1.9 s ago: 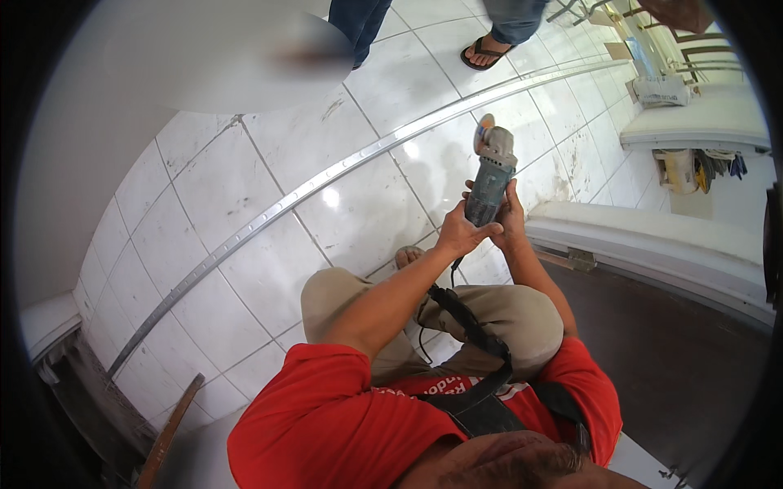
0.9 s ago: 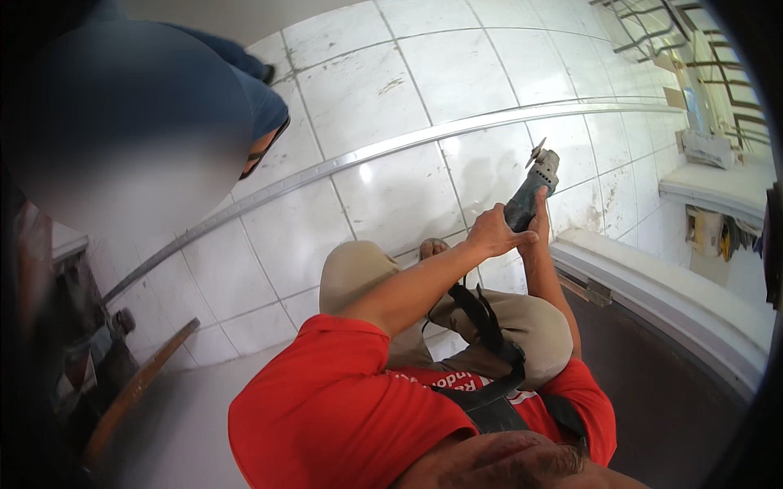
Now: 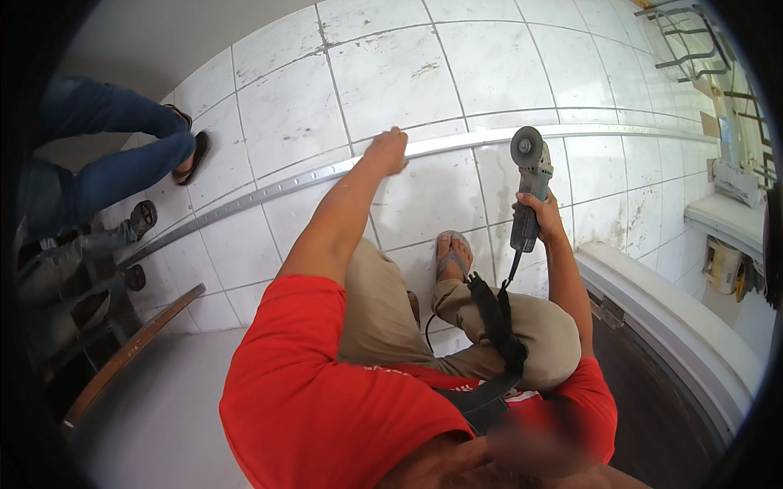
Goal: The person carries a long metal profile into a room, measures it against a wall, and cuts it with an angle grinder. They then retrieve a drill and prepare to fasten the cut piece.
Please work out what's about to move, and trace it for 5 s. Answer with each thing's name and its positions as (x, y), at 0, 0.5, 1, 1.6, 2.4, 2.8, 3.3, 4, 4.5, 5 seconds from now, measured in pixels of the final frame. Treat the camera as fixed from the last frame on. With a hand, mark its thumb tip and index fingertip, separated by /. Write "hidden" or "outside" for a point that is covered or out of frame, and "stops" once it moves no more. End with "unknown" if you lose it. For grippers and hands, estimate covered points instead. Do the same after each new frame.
corded angle grinder: (531, 183) (519, 198) (520, 195) (519, 190) (519, 190) (520, 188) (520, 188) (518, 183) (522, 175) (527, 192)
long silver metal profile: (389, 155) (407, 164) (408, 162) (404, 163) (405, 163) (404, 163) (404, 165) (404, 165) (407, 169) (413, 165)
left hand: (405, 162)/(400, 141) (425, 174)/(418, 157) (426, 174)/(417, 157) (427, 174)/(417, 158) (428, 174)/(418, 156) (428, 174)/(418, 156) (428, 174)/(419, 157) (429, 175)/(419, 157) (431, 180)/(423, 162) (429, 170)/(433, 155)
right hand: (521, 196)/(524, 187) (508, 206)/(524, 195) (510, 202)/(527, 191) (508, 198)/(524, 189) (508, 197)/(523, 189) (508, 196)/(524, 189) (510, 196)/(524, 188) (507, 189)/(524, 182) (510, 180)/(525, 175) (515, 199)/(530, 190)

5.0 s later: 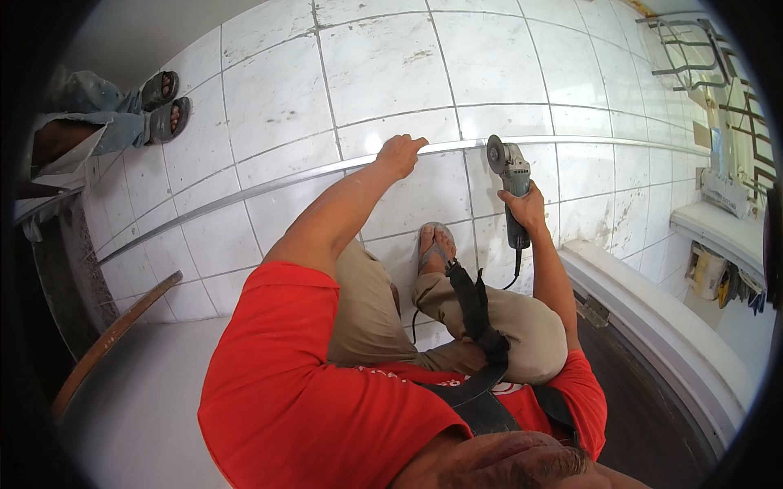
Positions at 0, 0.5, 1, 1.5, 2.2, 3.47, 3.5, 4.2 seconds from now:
corded angle grinder: (515, 187) (515, 187) (514, 185) (513, 186) (515, 186) (515, 181) (515, 180) (527, 175)
left hand: (416, 160)/(421, 144) (415, 161)/(424, 146) (416, 164)/(426, 148) (418, 168)/(425, 149) (421, 172)/(414, 152) stops
right hand: (503, 193)/(518, 186) (502, 193)/(517, 186) (501, 190)/(517, 184) (501, 191)/(517, 184) (502, 191)/(518, 185) (503, 186)/(517, 181) (502, 186)/(516, 181) (514, 181)/(527, 177)

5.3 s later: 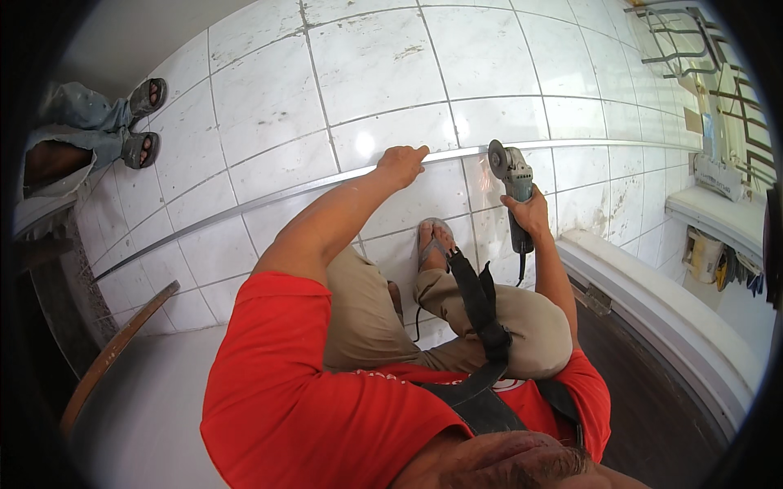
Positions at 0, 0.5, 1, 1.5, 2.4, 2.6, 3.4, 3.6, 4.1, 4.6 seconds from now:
corded angle grinder: (517, 192) (517, 188) (529, 185) (534, 192) (581, 260) (594, 257) (612, 312) (612, 347) (612, 391) (541, 416)
long silver metal profile: (399, 163) (398, 162) (331, 171) (268, 203) stops
left hand: (422, 169)/(419, 158) (421, 167)/(418, 156) (416, 161)/(410, 145) (526, 247)/(509, 218) (357, 373)/(344, 370) (322, 435)/(344, 436) outside outside outside outside
right hand: (505, 198)/(521, 189) (505, 195)/(518, 186) (517, 189)/(522, 187) (534, 182)/(525, 189) (569, 278)/(575, 281) (576, 277)/(584, 280) (597, 325)/(605, 316) (597, 358)/(599, 346) (608, 395)/(607, 379) (526, 416)/(535, 408)

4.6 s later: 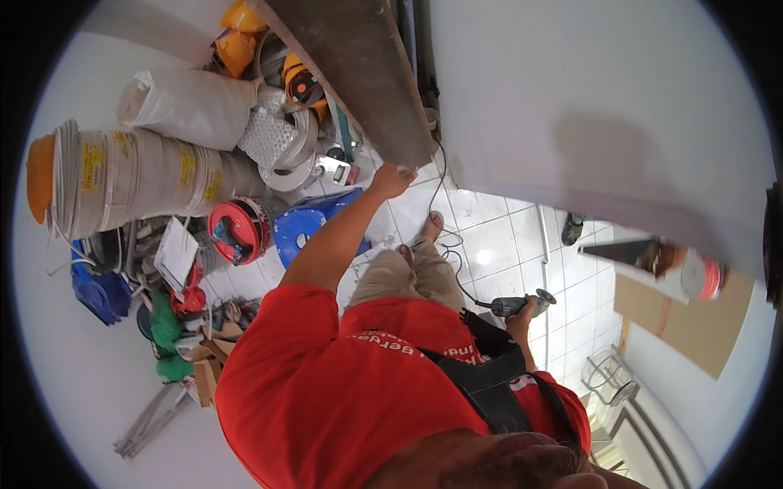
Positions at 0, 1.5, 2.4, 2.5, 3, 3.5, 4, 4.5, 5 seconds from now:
corded angle grinder: (520, 304) (480, 301) (485, 274) (487, 275) (479, 233) (412, 184) (350, 237) (259, 360) (239, 383)
left hand: (417, 174)/(408, 175) (441, 97)/(439, 95) (456, 115)/(454, 121) (447, 130)/(450, 139) (377, 198)/(385, 205) (419, 202)/(393, 200) (385, 259)/(358, 225) (282, 366)/(275, 345) (281, 394)/(238, 391)
right hand: (529, 293)/(524, 299) (494, 288)/(486, 294) (485, 264)/(481, 272) (485, 264)/(482, 273) (473, 235)/(475, 237) (406, 181)/(408, 177) (380, 205)/(366, 200) (390, 276)/(372, 271) (390, 316)/(385, 304)

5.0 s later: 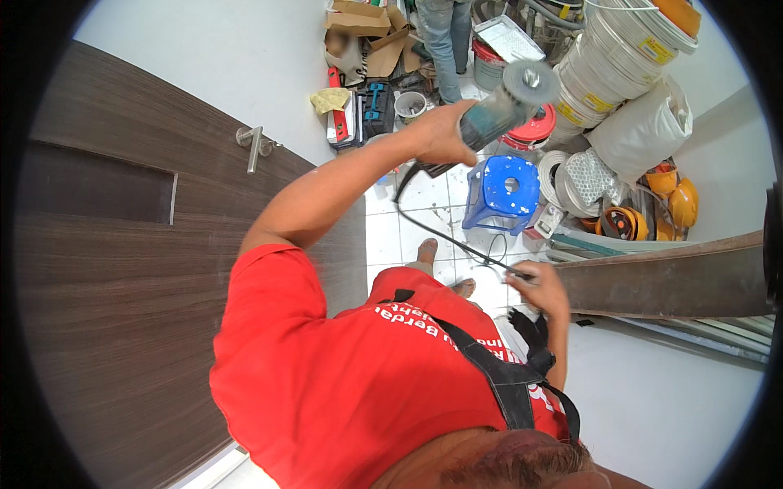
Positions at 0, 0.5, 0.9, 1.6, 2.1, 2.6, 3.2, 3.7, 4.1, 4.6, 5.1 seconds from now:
corded angle grinder: (492, 117) (495, 251) (470, 256) (459, 279) (453, 218) (446, 205) (400, 177) (385, 182) (348, 105) (375, 125) (360, 123)
left hand: (470, 158)/(471, 103) (441, 269)/(482, 211) (418, 259)/(464, 227) (404, 273)/(468, 251) (405, 233)/(439, 190) (408, 239)/(428, 190) (375, 222)/(379, 169) (354, 212)/(372, 171) (360, 123)/(333, 108) (355, 140)/(361, 129) (364, 125)/(369, 132)
right hand: (507, 281)/(511, 276) (496, 252)/(493, 250) (519, 240)/(518, 227) (528, 233)/(530, 225) (508, 254)/(504, 241) (451, 289)/(444, 279) (404, 253)/(398, 246) (407, 159)/(408, 157) (383, 137)/(383, 137) (390, 107)/(396, 111) (384, 142)/(382, 149)

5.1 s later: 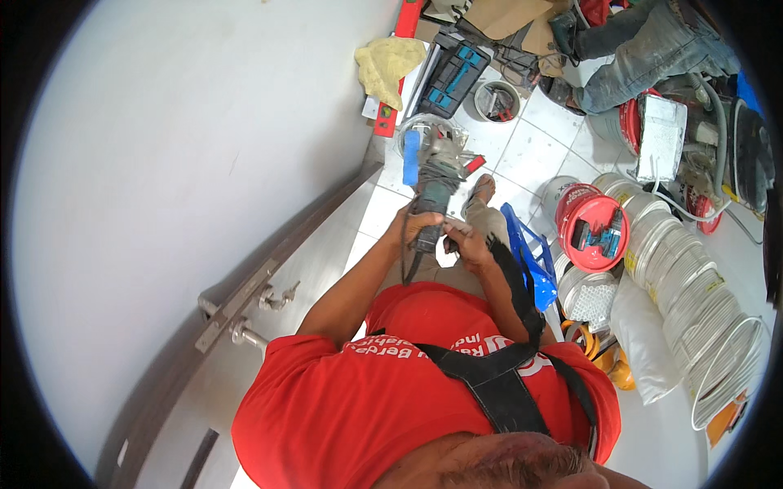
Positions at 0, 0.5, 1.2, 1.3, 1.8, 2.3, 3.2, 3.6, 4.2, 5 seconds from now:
corded angle grinder: (434, 189) (415, 208) (426, 226) (426, 225) (420, 227) (421, 224) (426, 220) stops
left hand: (436, 219)/(439, 206) (413, 228)/(418, 224) (426, 239)/(427, 241) (425, 237)/(426, 241) (417, 242)/(419, 244) (418, 237)/(421, 240) (427, 230)/(429, 236) (425, 231)/(428, 236) (425, 224)/(427, 232) (423, 231)/(427, 236)
right hand: (448, 227)/(441, 223) (487, 157)/(488, 160) (505, 116)/(507, 115) (499, 118)/(500, 117) (503, 109)/(505, 104) (488, 113)/(490, 113) (502, 111)/(503, 122) (503, 122)/(504, 127) (491, 117)/(493, 117) (503, 117)/(503, 121)

